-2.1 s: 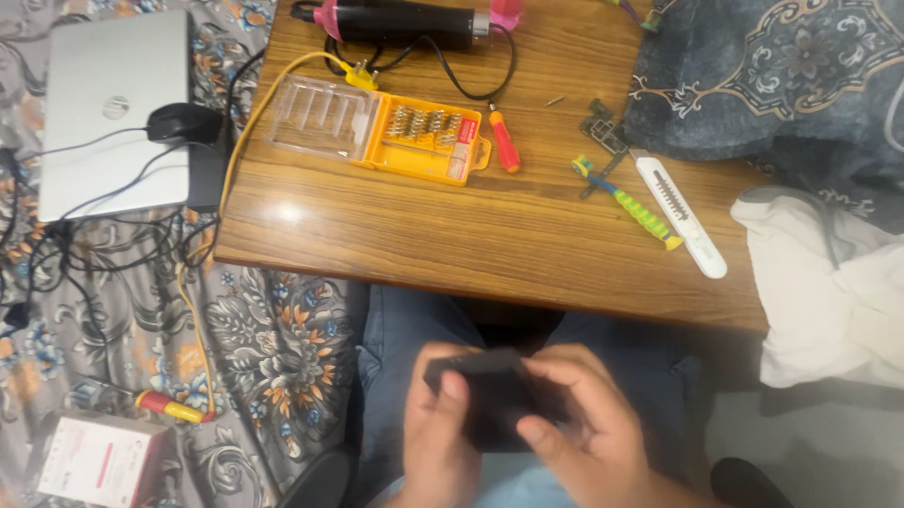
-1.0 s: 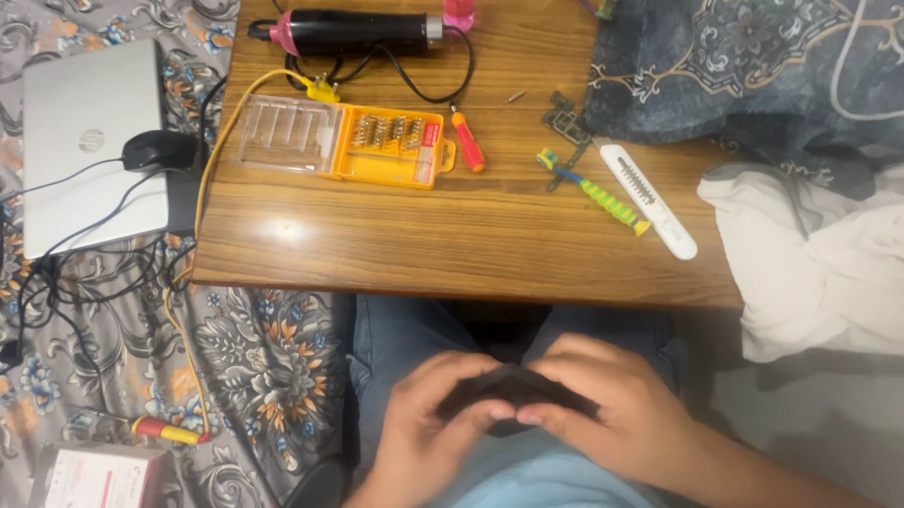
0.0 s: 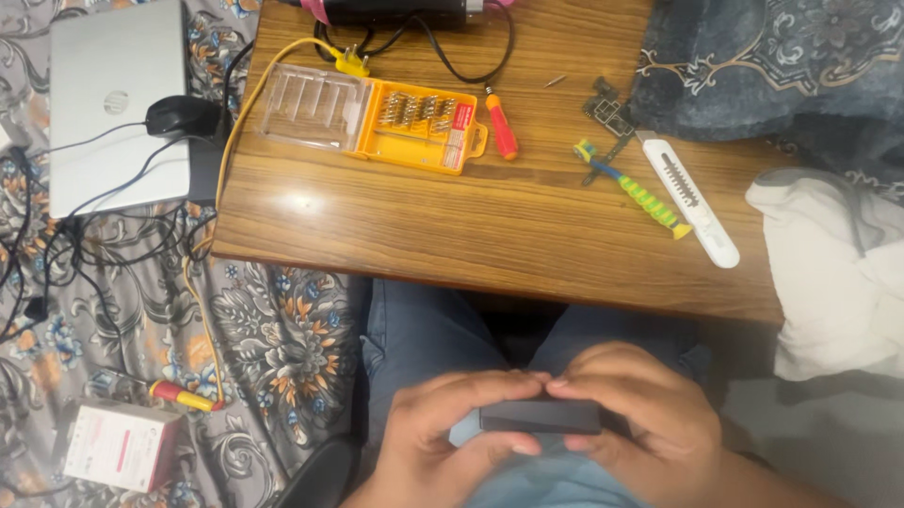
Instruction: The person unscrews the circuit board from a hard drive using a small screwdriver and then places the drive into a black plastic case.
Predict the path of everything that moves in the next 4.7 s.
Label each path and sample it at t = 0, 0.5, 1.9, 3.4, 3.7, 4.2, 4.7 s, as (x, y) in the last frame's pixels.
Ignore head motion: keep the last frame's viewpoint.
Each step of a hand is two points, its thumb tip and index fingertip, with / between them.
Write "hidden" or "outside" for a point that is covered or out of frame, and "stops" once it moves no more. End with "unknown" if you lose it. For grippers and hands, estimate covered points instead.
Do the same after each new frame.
black plastic drive case: (537, 416) (537, 426) (538, 363) (507, 297) (498, 234) (502, 229) (498, 240)
green and blue toothbrush with yellow end: (634, 190) (634, 190) (634, 190) (634, 190) (634, 190) (634, 190) (657, 182)
white utility knife: (689, 202) (689, 202) (689, 202) (689, 202) (689, 202) (689, 202) (687, 163)
left hand: (535, 449)/(531, 385) (536, 455)/(526, 396) (551, 415)/(518, 312) (511, 343)/(507, 241) (524, 288)/(512, 168) (536, 286)/(517, 167) (505, 277)/(496, 182)
right hand: (568, 442)/(562, 386) (567, 443)/(559, 389) (541, 355)/(536, 348) (585, 356)/(584, 302) (601, 308)/(607, 267) (642, 230)/(661, 190) (667, 209)/(682, 183)

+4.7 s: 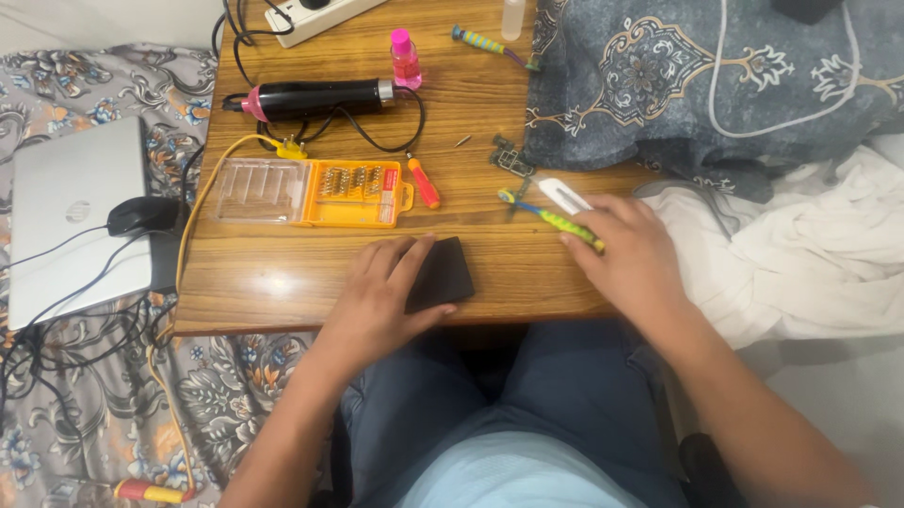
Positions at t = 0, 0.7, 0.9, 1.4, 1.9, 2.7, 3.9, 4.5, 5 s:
black plastic drive case: (429, 277) (585, 258) (593, 253) (576, 252) stops
green and blue toothbrush with yellow end: (554, 219) (654, 204) (649, 209) (632, 229) stops
white utility knife: (571, 202) (665, 195) (667, 205) (681, 225) stops
yellow screwdriver bit case with clear lid: (312, 192) (312, 192) (312, 192) (312, 192) (312, 192) (312, 192) (355, 261) (307, 273) (299, 272)
left hand: (448, 310)/(427, 233) (601, 298)/(593, 223) (613, 303)/(596, 220) (458, 342)/(442, 298) (451, 337)/(444, 299) (272, 259)/(279, 227) (384, 302)/(343, 224) (235, 284)/(184, 275) (259, 301)/(196, 290)
right hand: (569, 239)/(575, 217) (664, 225)/(683, 218) (664, 228)/(681, 212) (545, 273)/(544, 259) (539, 274)/(540, 260) (388, 285)/(372, 243) (410, 262)/(405, 243) (472, 157)/(473, 154) (419, 193)/(425, 185)

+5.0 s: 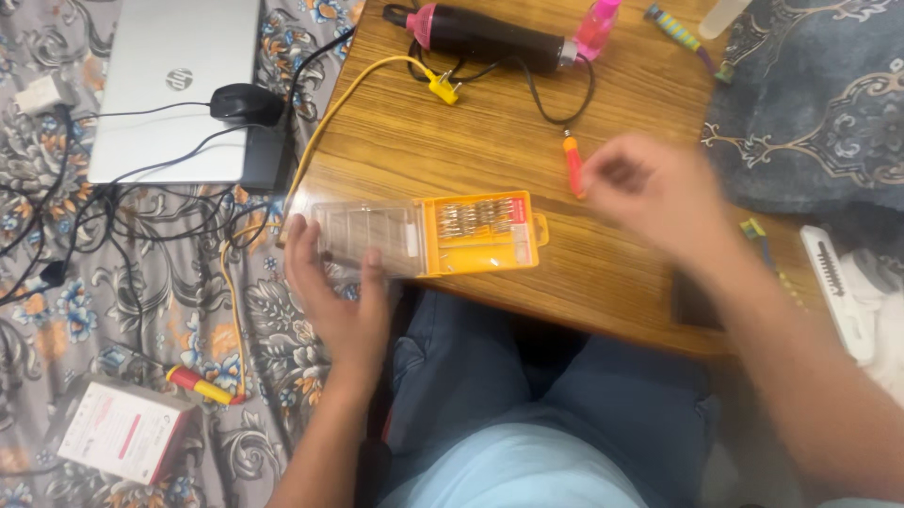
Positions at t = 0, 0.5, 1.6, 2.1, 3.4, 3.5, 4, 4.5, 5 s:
red and orange screwdriver: (573, 165) (573, 165) (573, 165) (573, 165) (541, 294) (529, 309) (506, 337) (442, 294) (435, 285)
small metal screwdriver bit: hidden hidden hidden hidden (563, 248) (570, 266) (574, 257) hidden hidden
left hand: (373, 255)/(313, 226) (404, 259)/(349, 226) (404, 259)/(350, 223) (402, 257)/(350, 222) (547, 332)/(521, 278) (565, 330)/(533, 286) (519, 349)/(510, 326) (453, 298)/(441, 280) (446, 290)/(434, 271)
right hand: (582, 187)/(587, 179) (499, 228)/(498, 218) (527, 197)/(518, 187) (512, 233)/(492, 226) (564, 273)/(553, 248) (564, 289)/(550, 275) (598, 258)/(589, 255) (489, 233)/(486, 222) (507, 239)/(487, 229)

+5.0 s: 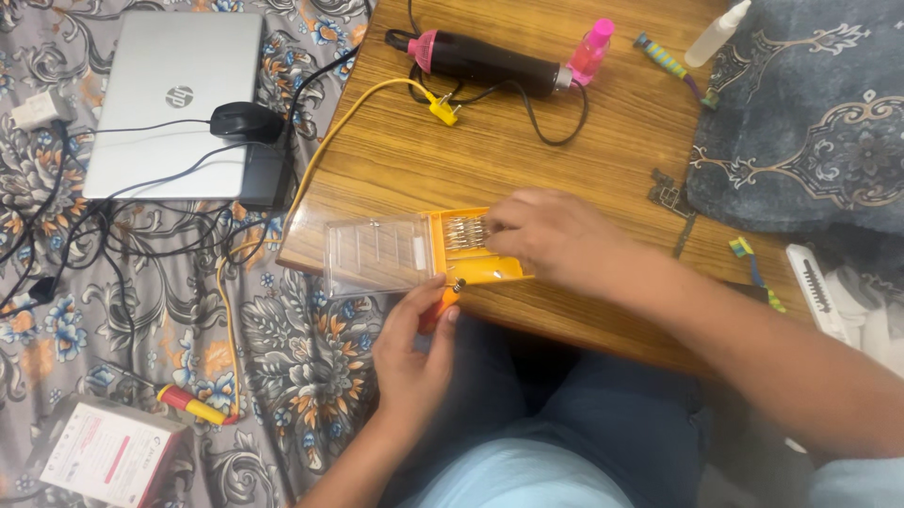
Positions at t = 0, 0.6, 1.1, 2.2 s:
red and orange screwdriver: (442, 303) (459, 300) (506, 268) (492, 272)
left hand: (453, 308)/(441, 289) (464, 307)/(455, 286) (503, 276)/(507, 254) (348, 257)/(325, 235)
right hand: (514, 256)/(494, 247) (527, 261)/(509, 247) (589, 313)/(582, 297) (545, 297)/(538, 270)

